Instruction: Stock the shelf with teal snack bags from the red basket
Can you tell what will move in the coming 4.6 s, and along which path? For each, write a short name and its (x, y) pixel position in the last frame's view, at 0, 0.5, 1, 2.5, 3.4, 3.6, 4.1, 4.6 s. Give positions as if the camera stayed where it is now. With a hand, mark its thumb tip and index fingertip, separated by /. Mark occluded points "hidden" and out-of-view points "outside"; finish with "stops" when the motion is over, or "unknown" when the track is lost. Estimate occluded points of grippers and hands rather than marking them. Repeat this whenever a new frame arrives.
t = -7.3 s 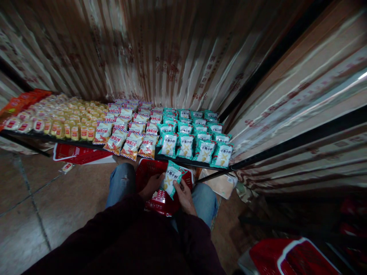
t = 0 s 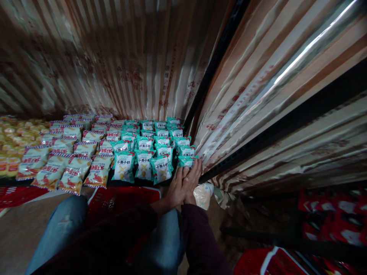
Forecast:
left hand: (187, 179)/(184, 167) (188, 181)/(186, 169) (186, 179)/(183, 168) (185, 173)/(180, 161) (159, 186)/(156, 170) (161, 184)/(159, 169) (161, 178)/(161, 167) (161, 175)/(161, 165)
right hand: (187, 168)/(197, 160) (189, 169)/(197, 160) (195, 158)/(200, 152) (194, 139)/(190, 144) (167, 169)/(169, 160) (165, 168)/(169, 158) (167, 168)/(172, 157) (164, 174)/(170, 163)

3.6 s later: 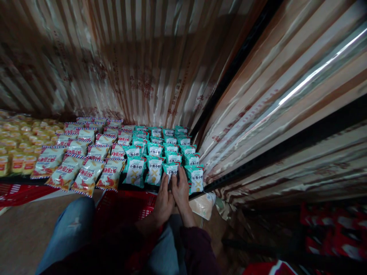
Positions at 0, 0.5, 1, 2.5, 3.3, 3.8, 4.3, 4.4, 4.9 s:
left hand: (171, 190)/(169, 175) (170, 184)/(170, 174) (171, 182)/(170, 172) (155, 190)/(160, 177) (156, 192)/(162, 180) (143, 193)/(146, 180) (132, 164)/(126, 154) (133, 163)/(127, 153) (135, 162)/(130, 152)
right hand: (175, 175)/(178, 166) (176, 175)/(181, 164) (173, 181)/(179, 170) (170, 178)/(179, 169) (168, 181)/(180, 172) (151, 191)/(156, 179) (133, 180)/(140, 167) (133, 179)/(141, 166) (134, 177)/(143, 165)

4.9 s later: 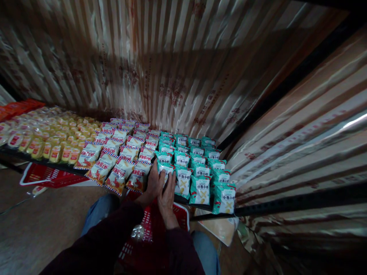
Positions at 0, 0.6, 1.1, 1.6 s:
left hand: (163, 170)/(158, 158) (161, 173)/(156, 160) (164, 185)/(167, 174) (162, 184)/(165, 174)
right hand: (161, 185)/(171, 174) (162, 184)/(171, 174) (167, 194)/(170, 182) (196, 193)/(203, 184)

